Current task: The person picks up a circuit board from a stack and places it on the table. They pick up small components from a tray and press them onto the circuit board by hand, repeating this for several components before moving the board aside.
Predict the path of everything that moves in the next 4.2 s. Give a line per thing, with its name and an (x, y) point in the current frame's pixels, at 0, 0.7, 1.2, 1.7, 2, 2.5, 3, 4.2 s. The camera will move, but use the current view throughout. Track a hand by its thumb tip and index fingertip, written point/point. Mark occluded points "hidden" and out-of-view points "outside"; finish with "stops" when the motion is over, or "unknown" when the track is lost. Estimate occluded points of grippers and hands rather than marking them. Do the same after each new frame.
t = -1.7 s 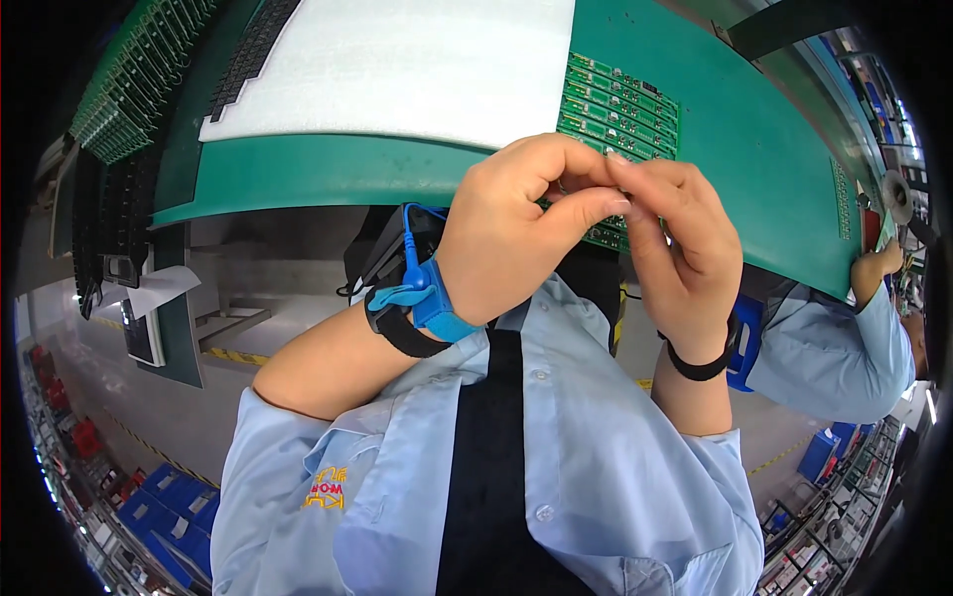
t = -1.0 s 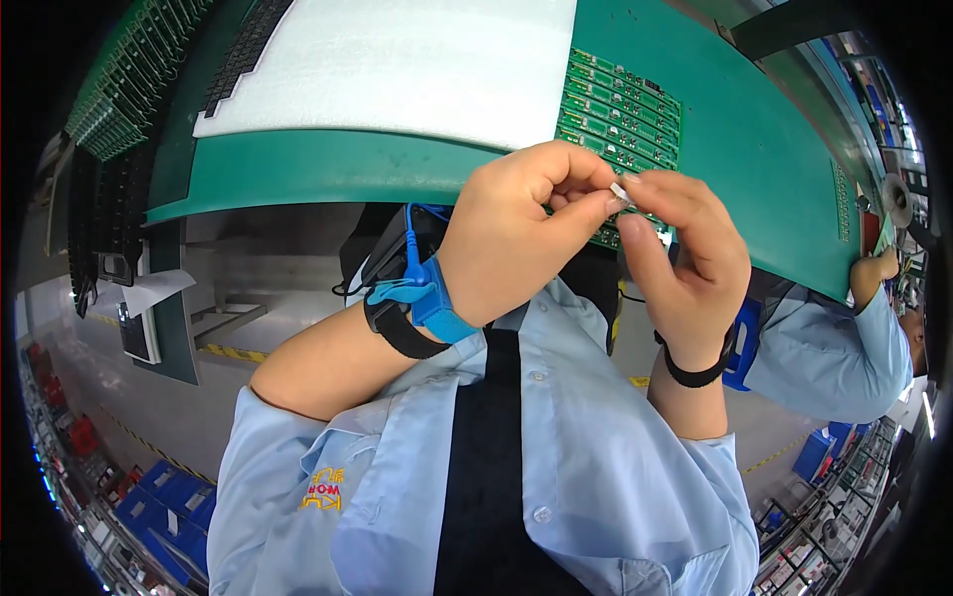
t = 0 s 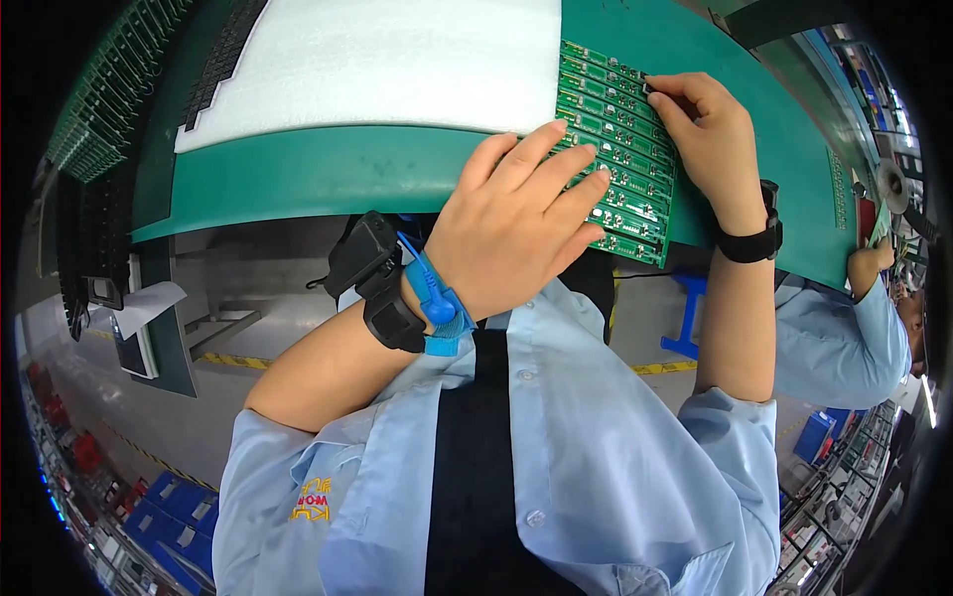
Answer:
small black and white display component: hidden hidden hidden hidden (186, 113) (583, 197) (632, 201) (635, 209)
left hand: (586, 229)/(604, 181) (587, 237)/(607, 182) (579, 246)/(600, 163) (203, 110)/(189, 116) (178, 121)/(177, 123) (568, 206)/(569, 155) (586, 210)/(587, 172) (612, 212)/(613, 175)
right hand: (657, 93)/(652, 78) (663, 115)/(650, 84) (710, 158)/(703, 128) (692, 151)/(684, 128) (691, 150)/(682, 129) (660, 202)/(652, 165) (631, 221)/(630, 189) (637, 224)/(641, 201)

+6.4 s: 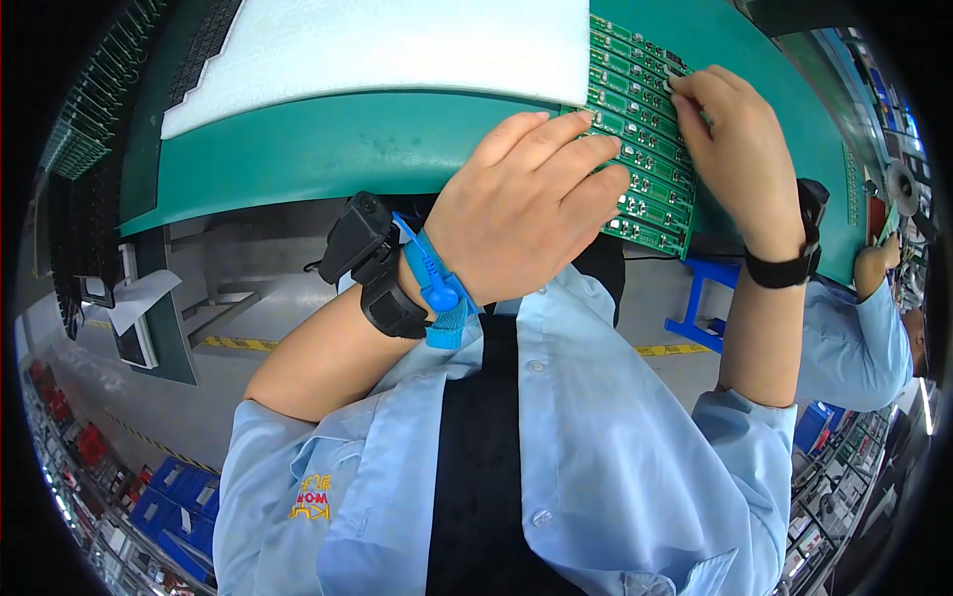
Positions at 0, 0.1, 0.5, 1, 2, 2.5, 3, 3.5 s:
green circuit board panel: hidden hidden (654, 130) (633, 132) (654, 113) stops
small black and white display component: hidden hidden hidden hidden (504, 55) (684, 155) (723, 167) (660, 72)
right hand: (684, 97)/(682, 85) (685, 103)/(682, 88) (723, 130)/(715, 95) (696, 125)/(687, 103) (723, 142)/(716, 118) (691, 167)/(699, 143) (724, 177)/(721, 160) (757, 155)/(749, 139)

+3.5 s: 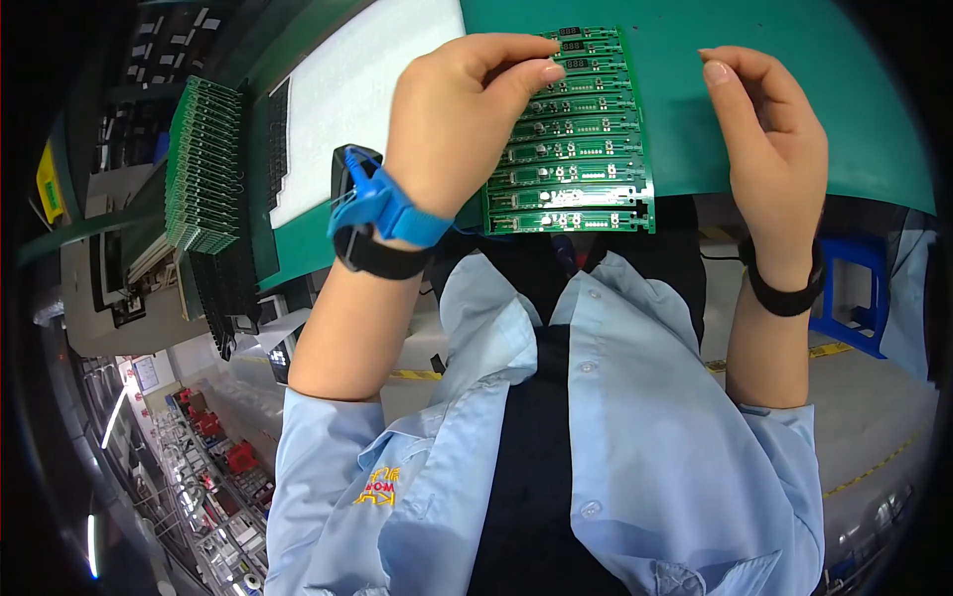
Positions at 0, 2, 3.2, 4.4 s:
left hand: (548, 77)/(546, 60) (568, 113)/(581, 92) (315, 168)/(292, 155) (294, 159)/(288, 161)
right hand: (712, 72)/(703, 60) (679, 93)/(682, 85) unknown

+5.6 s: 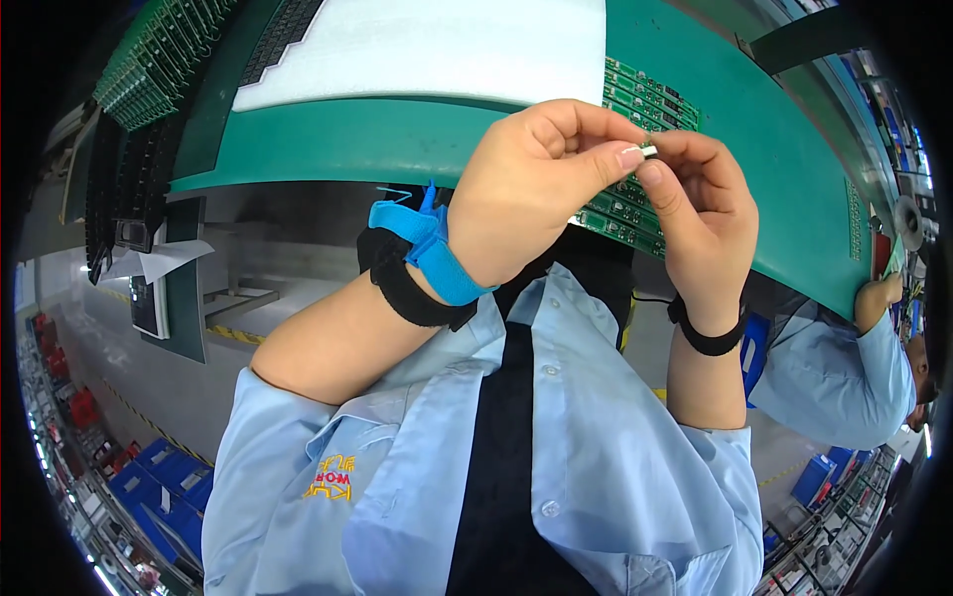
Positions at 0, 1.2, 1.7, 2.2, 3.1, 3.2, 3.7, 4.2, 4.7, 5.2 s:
green circuit board panel: (643, 116) (646, 160) (645, 158) (645, 159) (644, 160) (645, 161) (644, 162) (647, 162) (638, 152) (645, 164)
small black and white display component: (648, 150) (713, 139) (695, 145) (699, 143) (674, 148) (675, 149) (669, 148) (671, 145) (667, 145) hidden
left hand: (629, 151)/(632, 134) (598, 184)/(609, 171) (598, 188)/(613, 173) unknown
right hand: (641, 166)/(645, 149) (710, 148)/(708, 139) (702, 145)/(690, 130) (703, 147)/(694, 127) (679, 155)/(677, 141) (681, 155)/(680, 143) (678, 153)/(680, 146) (678, 156)/(680, 146) (696, 175)/(678, 148) (707, 159)/(700, 143)

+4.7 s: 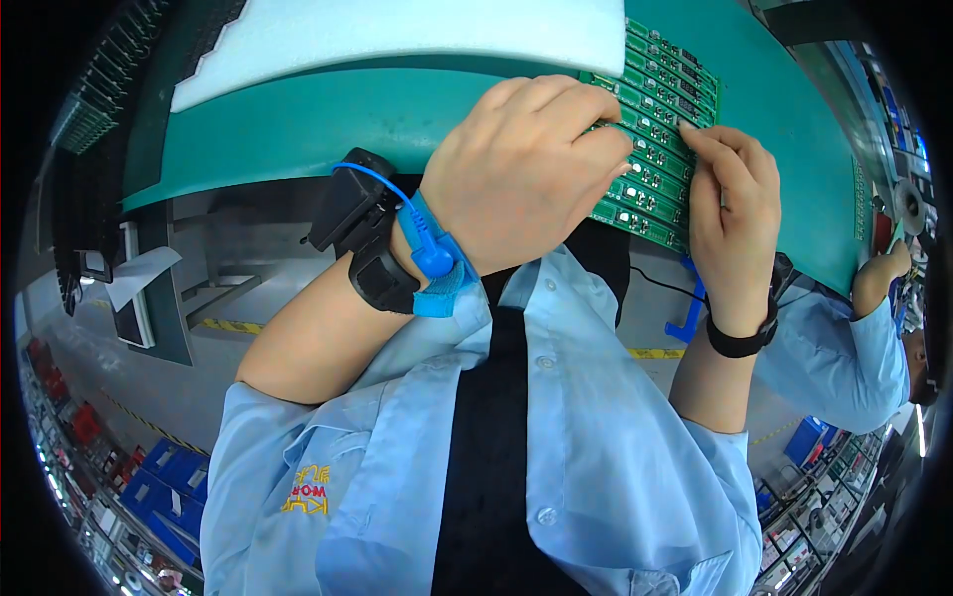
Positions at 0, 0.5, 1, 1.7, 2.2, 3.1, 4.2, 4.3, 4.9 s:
green circuit board panel: (655, 134) (654, 140) (656, 134) (673, 139) (673, 139) (661, 142) (662, 146) stops
small black and white display component: hidden hidden (255, 16) (627, 156) (718, 161) (682, 141) (687, 141) (687, 140) (691, 148)
left hand: (605, 167)/(621, 152) (253, 16)/(223, 9) (244, 19)/(229, 27) (613, 154)/(616, 133) (652, 193)/(648, 173) (610, 182)/(612, 160) (611, 186)/(616, 164) stops
right hand: (713, 160)/(696, 129) (723, 140)/(716, 121) (725, 142)/(718, 123) (695, 200)/(707, 166) (711, 181)/(722, 154) (693, 151)/(690, 132) (694, 152)/(701, 142) (694, 151)/(702, 141) (699, 160)/(705, 147)

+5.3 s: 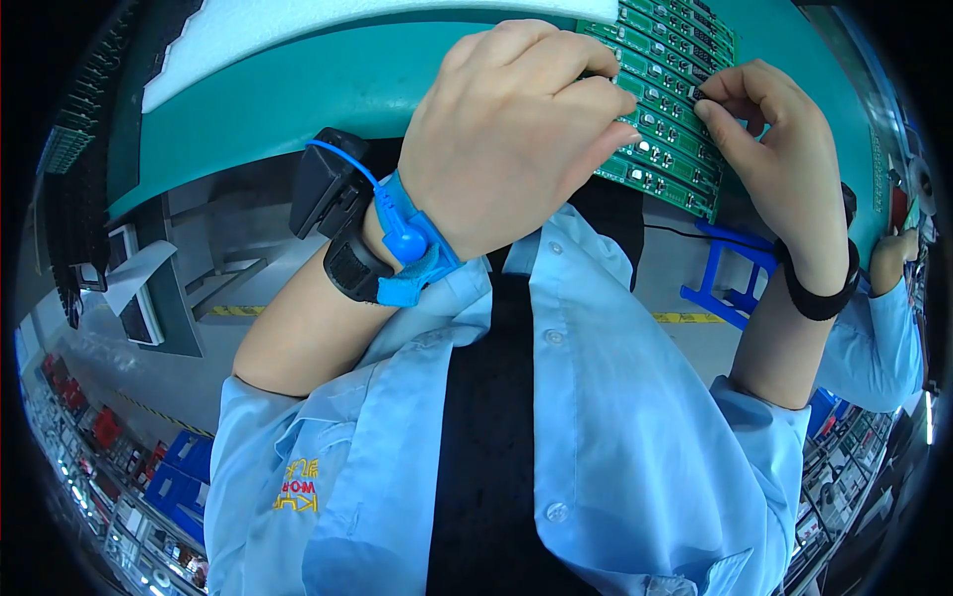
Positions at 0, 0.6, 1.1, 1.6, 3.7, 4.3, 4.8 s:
green circuit board panel: (667, 95) (669, 92) (657, 80) (662, 34) (673, 52) (670, 51) hidden
left hand: (614, 137)/(620, 100) (615, 136)/(622, 109) outside (209, 17)/(190, 19) (613, 124)/(626, 92) (619, 119)/(632, 88) unknown
right hand: (711, 108)/(714, 94) (714, 123)/(708, 95) (651, 169)/(729, 56) (669, 118)/(747, 36) (709, 79)/(710, 63) stops

